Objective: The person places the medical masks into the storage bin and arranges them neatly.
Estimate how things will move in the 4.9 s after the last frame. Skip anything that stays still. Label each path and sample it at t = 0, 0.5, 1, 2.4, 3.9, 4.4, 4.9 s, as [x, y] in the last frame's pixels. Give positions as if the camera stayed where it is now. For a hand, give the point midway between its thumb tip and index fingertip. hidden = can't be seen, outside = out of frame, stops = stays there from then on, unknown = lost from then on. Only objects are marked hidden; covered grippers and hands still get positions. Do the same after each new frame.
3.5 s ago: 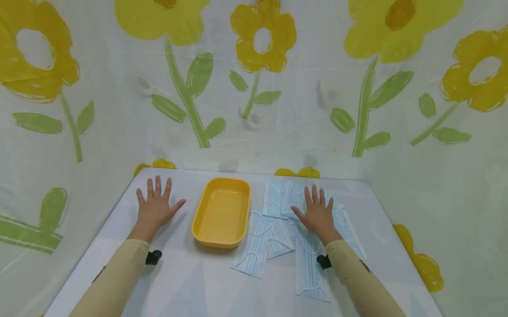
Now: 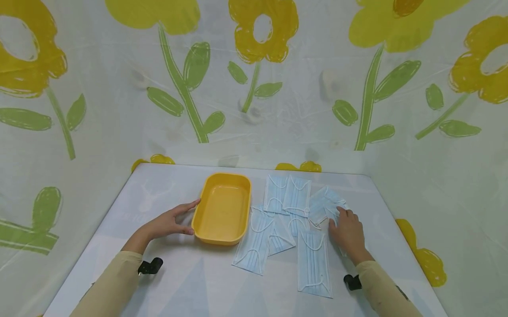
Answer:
right hand: [335, 215] [344, 218] [349, 220] [352, 216] stops

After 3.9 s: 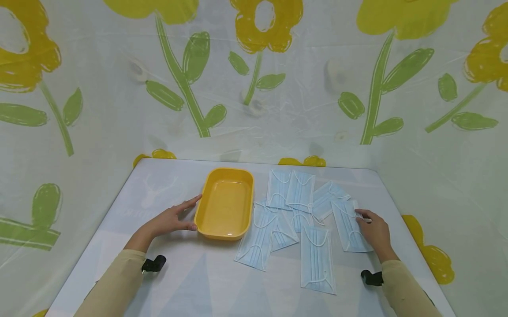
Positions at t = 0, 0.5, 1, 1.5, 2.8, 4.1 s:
light blue medical mask: [350, 225] [351, 224] [351, 222] [352, 221] [345, 221] [335, 218]
right hand: [358, 217] [358, 217] [360, 216] [360, 215] [355, 212] [342, 209]

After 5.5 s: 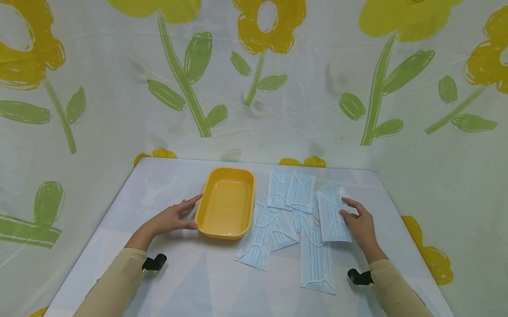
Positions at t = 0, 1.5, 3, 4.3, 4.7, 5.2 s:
light blue medical mask: [333, 215] [316, 213] [309, 215] [297, 218] [293, 217] [288, 217]
right hand: [342, 205] [324, 204] [316, 204] [304, 205] [300, 205] [293, 203]

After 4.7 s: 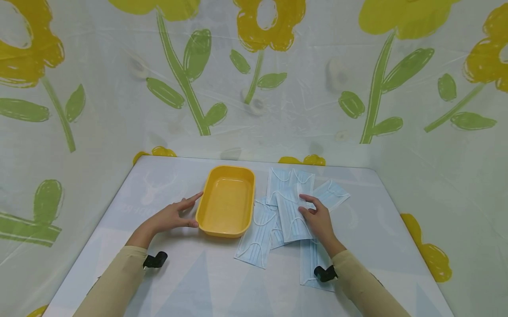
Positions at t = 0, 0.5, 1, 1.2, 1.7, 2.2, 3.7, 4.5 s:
light blue medical mask: [293, 215] [287, 215] [282, 210] [281, 210] [278, 207] [274, 203] [255, 197] [245, 198]
right hand: [299, 203] [293, 201] [289, 197] [288, 196] [284, 194] [281, 191] [260, 185] [248, 187]

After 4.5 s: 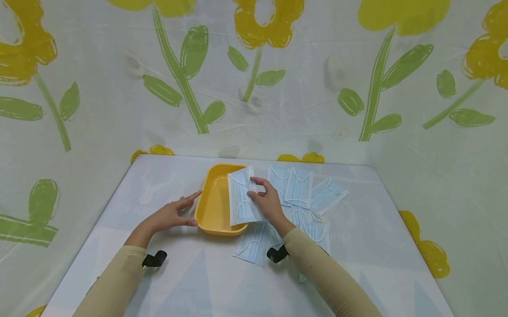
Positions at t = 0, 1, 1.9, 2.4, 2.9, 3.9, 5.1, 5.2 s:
light blue medical mask: [244, 196] [232, 194] [224, 196] [219, 199] [217, 202] [219, 204] stops
right hand: [247, 185] [236, 184] [224, 187] [220, 191] [220, 193] [224, 194] [230, 192] [231, 191]

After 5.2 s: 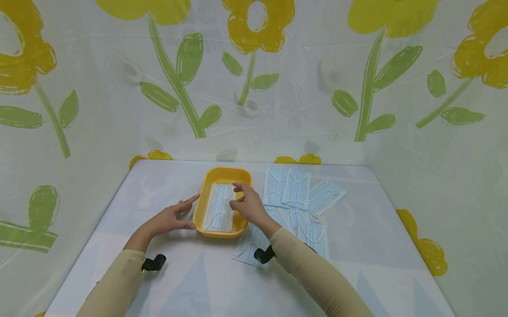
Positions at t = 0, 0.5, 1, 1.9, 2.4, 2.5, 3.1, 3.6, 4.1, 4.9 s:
right hand: [229, 194] [235, 191] [240, 190] [251, 194] [258, 198] [260, 199] [267, 204] [271, 207] [278, 209] [288, 214]

